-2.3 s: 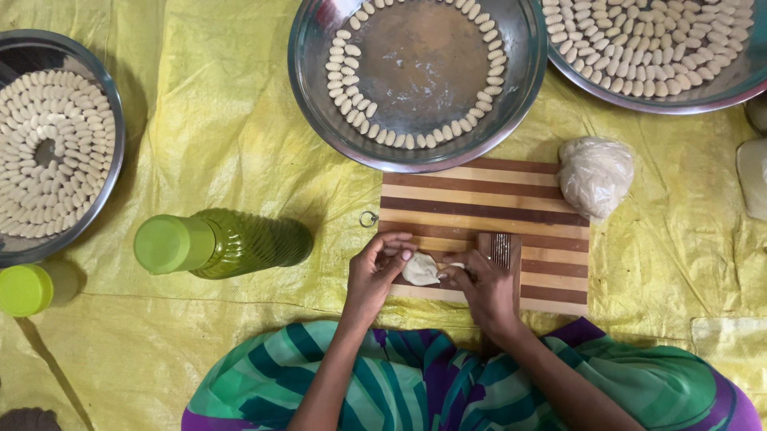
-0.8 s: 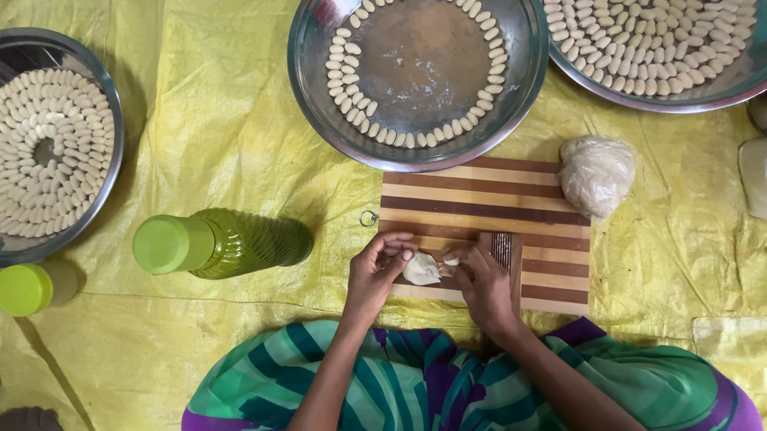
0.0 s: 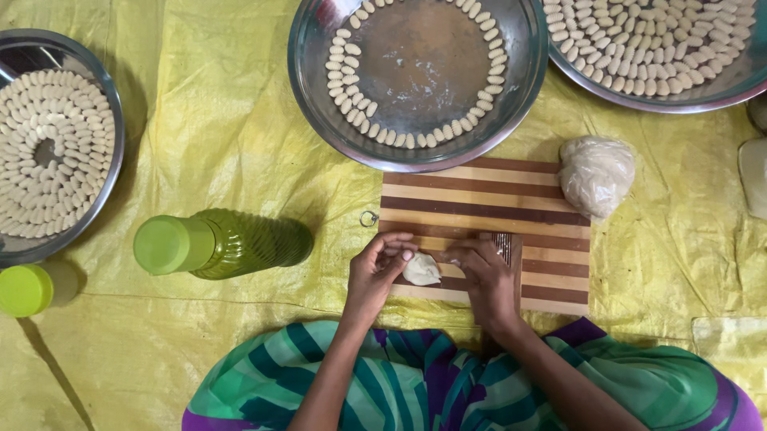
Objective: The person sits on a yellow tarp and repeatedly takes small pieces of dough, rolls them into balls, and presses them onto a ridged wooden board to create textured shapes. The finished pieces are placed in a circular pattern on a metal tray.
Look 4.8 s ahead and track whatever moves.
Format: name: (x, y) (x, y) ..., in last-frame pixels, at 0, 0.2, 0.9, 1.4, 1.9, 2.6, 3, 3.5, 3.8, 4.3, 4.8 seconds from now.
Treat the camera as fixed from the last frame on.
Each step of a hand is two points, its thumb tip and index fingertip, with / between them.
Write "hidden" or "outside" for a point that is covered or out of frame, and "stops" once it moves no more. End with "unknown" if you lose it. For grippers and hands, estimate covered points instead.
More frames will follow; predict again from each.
small dough piece: (454, 261) (452, 261) (452, 272) (522, 303) (527, 298) (683, 383) outside outside outside (600, 291) (526, 219)
left hand: (412, 254)/(412, 238) (412, 256)/(412, 238) (418, 259)/(418, 243) (472, 360)/(472, 347) (473, 402)/(482, 376) (502, 296)/(483, 285) (507, 257)/(461, 239) (510, 269)/(479, 254) (500, 264)/(482, 260) (510, 278)/(512, 279) (497, 298)/(489, 290)
right hand: (462, 261)/(450, 255) (453, 268)/(451, 255) (451, 278)/(457, 270) (534, 309)/(521, 298) (566, 283)/(551, 284) (671, 388)/(696, 373) outside outside outside/(674, 423) (596, 301)/(602, 286) (537, 225)/(524, 214)

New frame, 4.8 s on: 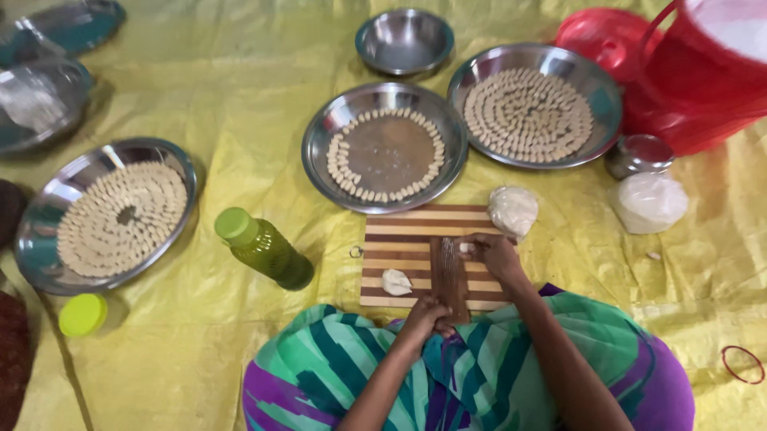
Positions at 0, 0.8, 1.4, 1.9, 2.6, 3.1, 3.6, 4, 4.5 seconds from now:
small dough piece: (465, 248) (452, 267) (451, 269) (448, 252) (448, 253) (447, 243) (446, 247) (436, 231) (373, 184)
left hand: (448, 304)/(445, 304) (451, 293)/(446, 297) (454, 300)/(449, 305) (451, 300)/(445, 305) (455, 307)/(450, 311) (454, 307)/(449, 310) (454, 321)/(445, 313) (435, 296)/(430, 297) (433, 283)/(433, 290)
right hand: (472, 251)/(462, 243) (450, 269)/(452, 262) (450, 274)/(459, 257) (455, 238)/(455, 238) (454, 255)/(455, 249) (459, 250)/(456, 243) (451, 249)/(456, 243) (445, 231)/(443, 228) (378, 185)/(373, 177)

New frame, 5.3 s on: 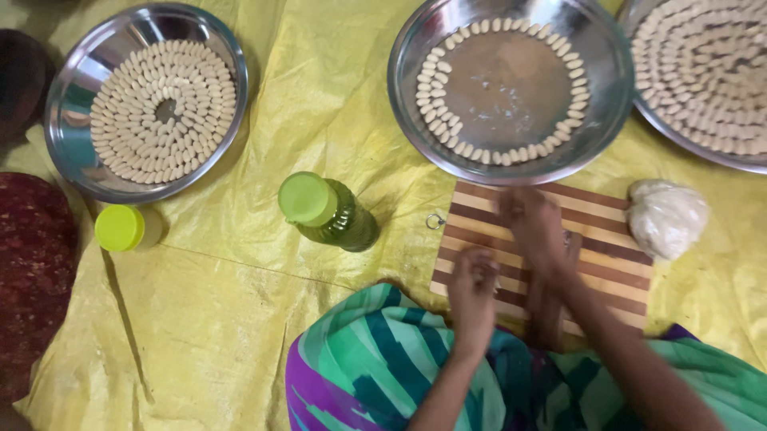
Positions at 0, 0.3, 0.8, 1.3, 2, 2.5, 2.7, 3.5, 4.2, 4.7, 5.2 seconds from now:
small dough piece: hidden hidden (522, 308) (592, 254) (594, 229) (589, 233) (601, 232) (587, 234) (594, 235) (589, 232) (599, 232)
left hand: (496, 265)/(492, 258) (489, 278)/(492, 269) (484, 286)/(497, 279) (515, 246)/(517, 238) (493, 192)/(493, 188) stops
right hand: (506, 208)/(503, 204) (501, 299)/(499, 280) (528, 310)/(518, 300) (597, 253)/(590, 236) (596, 235)/(589, 225) (595, 231)/(591, 225) (602, 230)/(593, 226) (590, 232)/(592, 228) (595, 233)/(598, 225) (594, 232)/(592, 230) (600, 229)/(594, 222)

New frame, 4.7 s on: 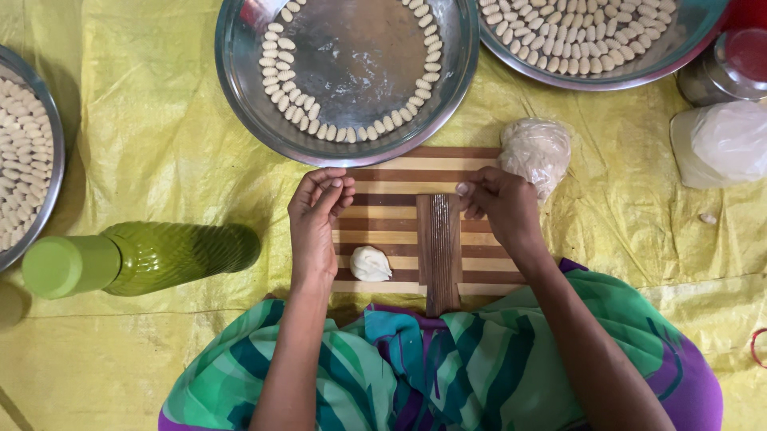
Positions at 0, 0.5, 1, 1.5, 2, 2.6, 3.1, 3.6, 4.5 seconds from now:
ridged wooden board: (439, 251) (439, 251) (439, 251) (439, 251) (439, 251) (439, 251) (439, 251) (439, 251) (429, 223)

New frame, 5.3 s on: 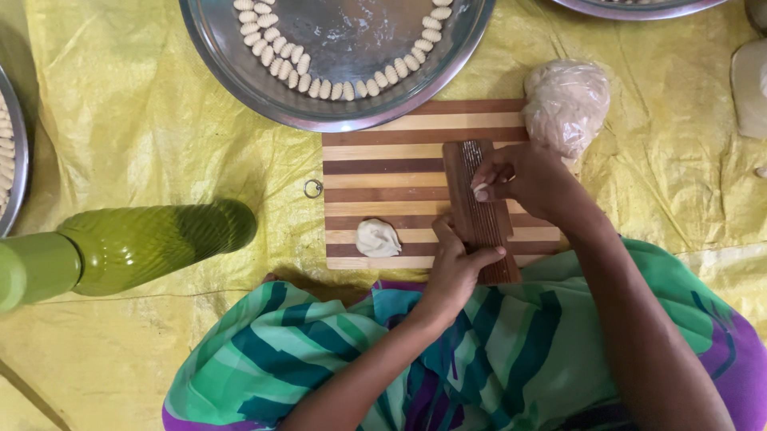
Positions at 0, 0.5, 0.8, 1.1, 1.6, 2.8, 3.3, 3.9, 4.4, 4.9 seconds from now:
ridged wooden board: (479, 212) (478, 214) (475, 209) (473, 205) (474, 203) (479, 184) (499, 253) stops
small dough piece: (481, 193) (478, 195) (473, 185) (471, 162) (473, 158) (317, 73) (319, 92) stops
left hand: (500, 247)/(464, 220) (486, 233)/(464, 224) (482, 230)/(461, 221) (480, 229)/(459, 221) (483, 228)/(463, 222) (487, 258)/(472, 224) (491, 258)/(463, 206) (427, 413)/(414, 343) outside (453, 215)/(442, 179)
right hand: (486, 197)/(482, 184) (478, 204)/(488, 172) (477, 189)/(488, 160) (479, 149)/(487, 136) (484, 158)/(489, 150) (335, 69)/(321, 63) (426, 161)/(424, 137) (739, 340)/(752, 346) outside outside

